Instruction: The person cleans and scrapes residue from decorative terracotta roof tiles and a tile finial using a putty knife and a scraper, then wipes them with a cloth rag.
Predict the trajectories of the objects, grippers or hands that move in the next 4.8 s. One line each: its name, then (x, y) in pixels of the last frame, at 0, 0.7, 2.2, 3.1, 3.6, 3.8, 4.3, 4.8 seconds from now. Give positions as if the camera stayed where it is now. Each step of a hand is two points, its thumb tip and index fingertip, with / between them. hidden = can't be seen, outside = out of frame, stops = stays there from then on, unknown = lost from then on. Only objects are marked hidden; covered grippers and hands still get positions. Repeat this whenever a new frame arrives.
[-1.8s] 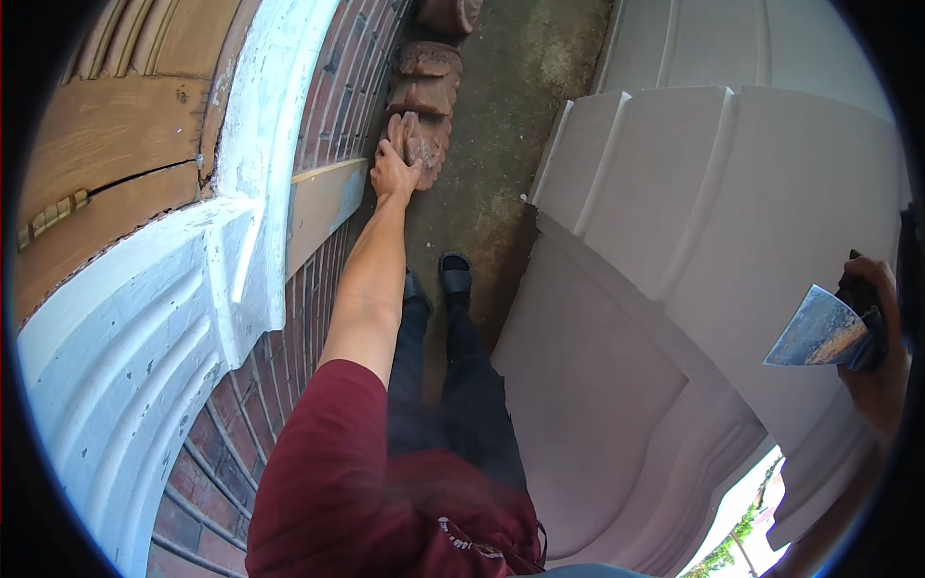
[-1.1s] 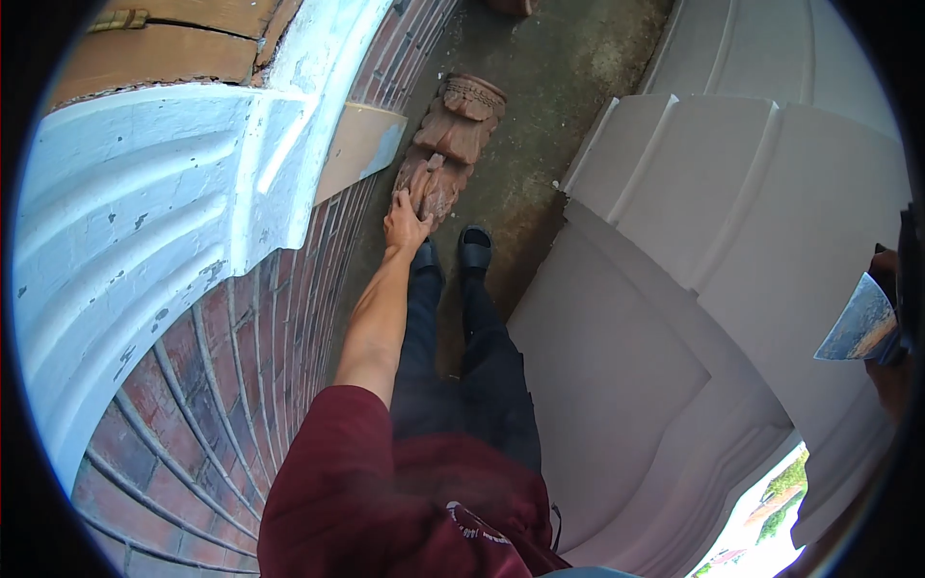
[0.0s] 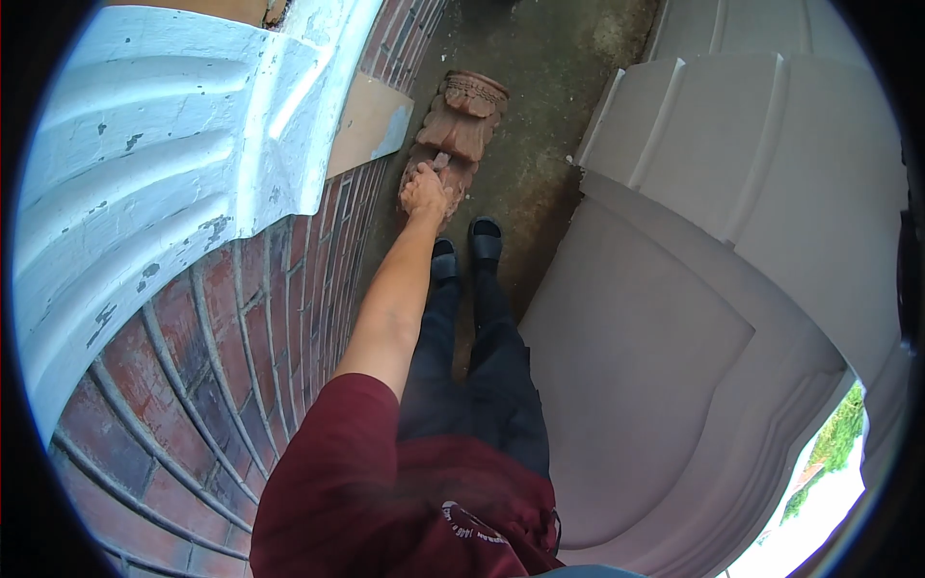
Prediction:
putty knife with blue and black handle: hidden hidden hidden hidden (821, 202) (654, 107) (499, 179) (469, 182)
dark grey rag: hidden hidden hidden hidden (844, 174) (690, 91) (479, 220) (454, 187)
left hand: (450, 192)/(420, 170) (444, 215)/(402, 196) (443, 197)/(411, 171) (442, 217)/(402, 197) (403, 237)/(409, 247) (402, 239)/(409, 246) (393, 225)/(410, 240) (399, 210)/(432, 221)

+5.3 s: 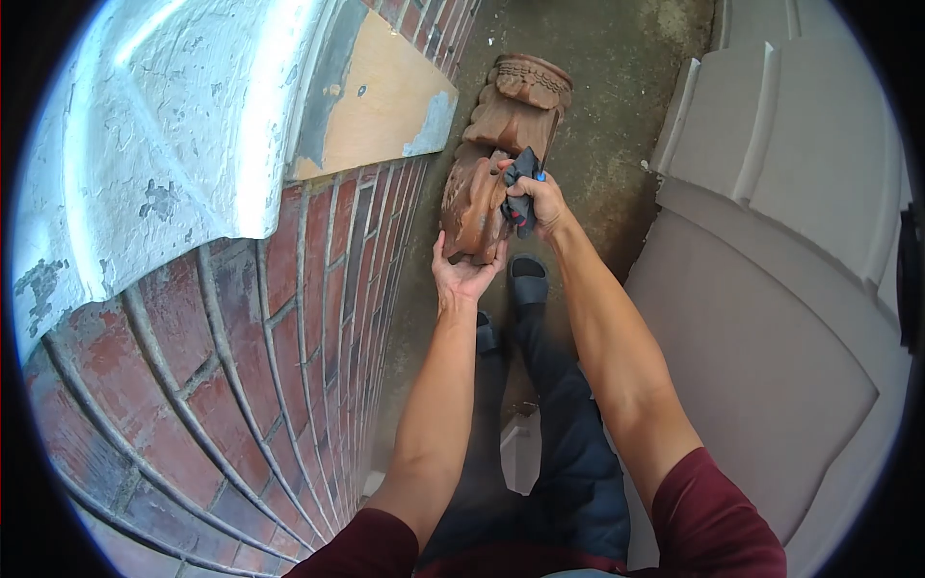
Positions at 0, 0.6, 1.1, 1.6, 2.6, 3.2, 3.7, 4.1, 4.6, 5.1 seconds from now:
ornate carved terracotta ridge finial: (502, 152) (476, 254) (449, 284) (434, 303) (432, 313) (426, 327) (418, 351) (414, 355) (419, 407) (419, 407)
putty knife with blue and black handle: (539, 179) (502, 299) (464, 330) (446, 343) (429, 346) (432, 347) (423, 372) (416, 379) (553, 440) (678, 438)
dark grey rag: (519, 192) (484, 312) (450, 339) (432, 354) (419, 369) (420, 366) (414, 393) (411, 403) (536, 471) (632, 487)
left hand: (437, 231)/(479, 231) (423, 343)/(458, 329) (399, 365)/(429, 350) (389, 381)/(417, 368) (387, 386)/(411, 376) (385, 387)/(413, 378) (383, 404)/(405, 392) (380, 414)/(397, 405) (383, 430)/(388, 430) (464, 369)/(467, 360)
right hand: (516, 191)/(501, 166) (478, 315)/(469, 287) (443, 347)/(436, 319) (426, 362)/(419, 337) (415, 372)/(417, 365) (415, 370)/(417, 362) (408, 396)/(410, 387) (406, 403)/(409, 396) (522, 465)/(530, 451) (628, 479)/(639, 465)

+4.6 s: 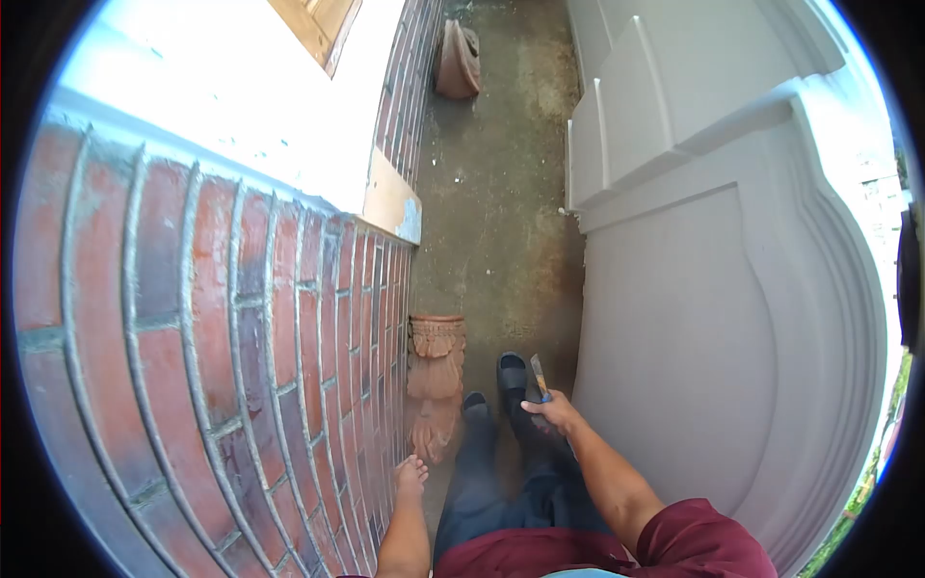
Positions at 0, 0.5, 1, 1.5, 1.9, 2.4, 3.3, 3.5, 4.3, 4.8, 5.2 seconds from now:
plain crested terracotta ridge finial: (458, 61) (458, 61) (458, 61) (458, 61) (458, 61) (456, 55) (458, 52) (458, 55) (461, 93) (466, 113) (460, 146)
putty knife with blue and black handle: (542, 386) (583, 288) (556, 94) (537, 40) (485, 23) (447, 26) (442, 28) (440, 32) (445, 72) (450, 102) (451, 133)
dark grey rag: (541, 419) (581, 337) (545, 119) (526, 46) (488, 33) (457, 39) hidden hidden hidden hidden hidden
left hand: (414, 454)/(418, 456) (455, 327)/(456, 325) (484, 150)/(485, 157) (479, 52)/(485, 79) (446, 55)/(465, 77) (434, 59)/(452, 68) (440, 58)/(451, 59) (438, 59)/(450, 62) (442, 107)/(455, 107) (449, 130)/(462, 126) (445, 176)/(460, 177)
right hand: (526, 413)/(531, 407) (569, 325)/(575, 320) (532, 110)/(540, 113) (520, 44)/(526, 50) (484, 27)/(486, 32) (442, 28)/(455, 33) (444, 33)/(456, 36) (443, 36)/(455, 39) (447, 76)/(462, 81) (452, 108)/(468, 111) (450, 141)/(470, 143)

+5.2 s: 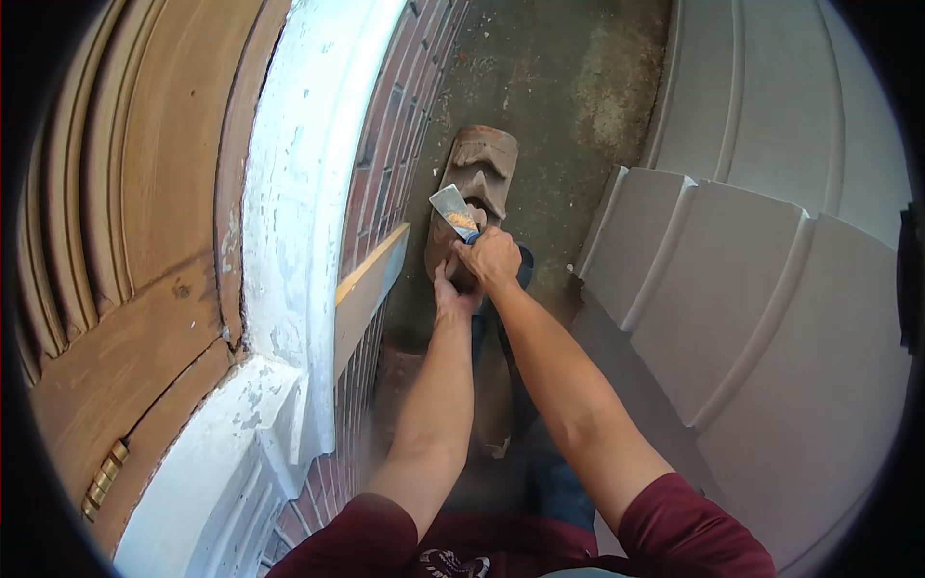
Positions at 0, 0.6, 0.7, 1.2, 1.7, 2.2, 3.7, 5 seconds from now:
plain crested terracotta ridge finial: (473, 195) (461, 243) (459, 257) (436, 296) (421, 311) (419, 325) (440, 302) (440, 302)
putty knife with blue and black handle: (460, 220) (458, 269) (448, 287) (418, 330) (402, 348) (397, 362) (608, 507) (610, 577)
dark grey rag: hidden hidden hidden hidden hidden hidden (479, 512) (499, 550)
left hand: (442, 255)/(461, 251) (434, 304)/(449, 301) (428, 316)/(443, 312) (410, 349)/(424, 345) (390, 362)/(403, 359) (386, 378)/(399, 375) (480, 509)/(490, 489) (494, 557)/(503, 533)
right hand: (456, 244)/(485, 241) (451, 295)/(479, 285) (443, 313)/(473, 304) (418, 353)/(438, 344) (399, 367)/(419, 361) (395, 383)/(413, 377) (588, 533)/(573, 510) outside/(607, 572)

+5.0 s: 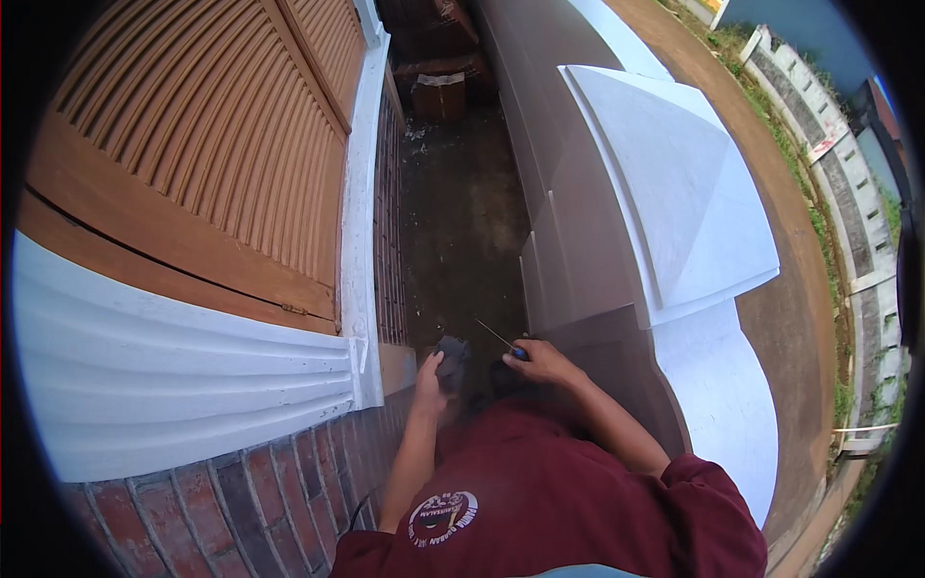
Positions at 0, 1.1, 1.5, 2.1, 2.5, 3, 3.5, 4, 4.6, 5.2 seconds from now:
putty knife with blue and black handle: (510, 347) (500, 351) (512, 354) (494, 379) (507, 345) (522, 262) (527, 253) (500, 176) (509, 147) (526, 167)
dark grey rag: (452, 361) (477, 364) (495, 378) (447, 391) (430, 382) (433, 306) (449, 209) (435, 161) (440, 154) (451, 149)
left hand: (446, 355)/(448, 347) (470, 362)/(472, 354) (446, 381)/(447, 375) (457, 388)/(460, 385) (436, 385)/(434, 376) (432, 299)/(435, 296) (446, 207)/(448, 205) (434, 157)/(433, 160) (434, 146)/(437, 149) (446, 145)/(446, 148)
right hand: (506, 362)/(520, 359) (484, 376)/(496, 366) (495, 379)/(509, 370) (487, 402)/(492, 394) (508, 371)/(507, 354) (530, 290)/(533, 263) (532, 271)/(540, 260) (501, 187)/(519, 189) (514, 153)/(527, 157) (533, 173)/(540, 173)

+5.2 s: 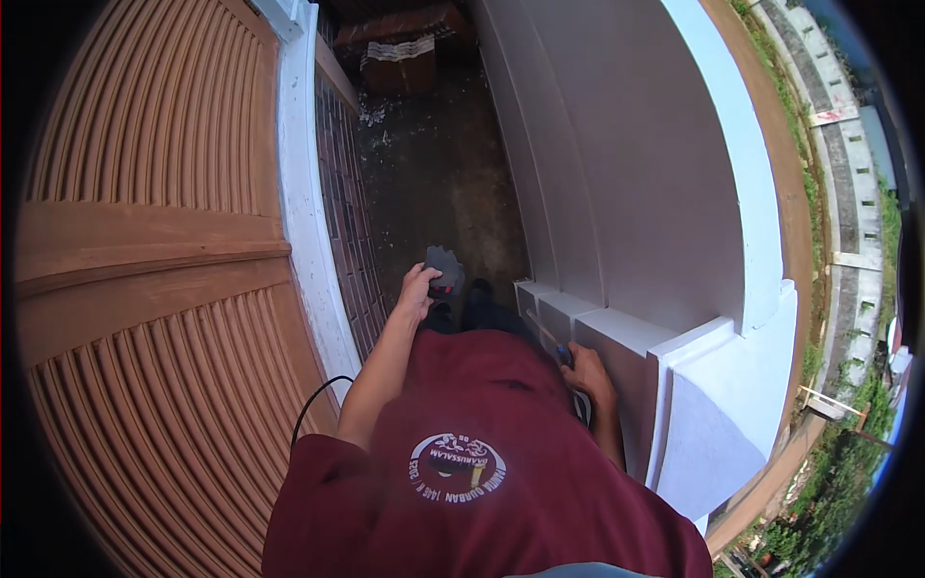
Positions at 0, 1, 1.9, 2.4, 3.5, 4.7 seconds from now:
putty knife with blue and black handle: (555, 344) (552, 470) hidden hidden hidden (487, 575)
dark grey rag: (444, 272) (456, 327) (462, 357) (467, 357) hidden (552, 556)
left hand: (438, 272)/(436, 262) (453, 334)/(452, 321) (463, 360)/(461, 348) (476, 355)/(474, 336) (547, 441)/(551, 432) (550, 559)/(553, 554)
right hand: (565, 367)/(572, 359) (542, 467)/(544, 466) (534, 511)/(537, 506) (499, 503)/(501, 501) (477, 508)/(469, 507) (492, 576)/(486, 573)

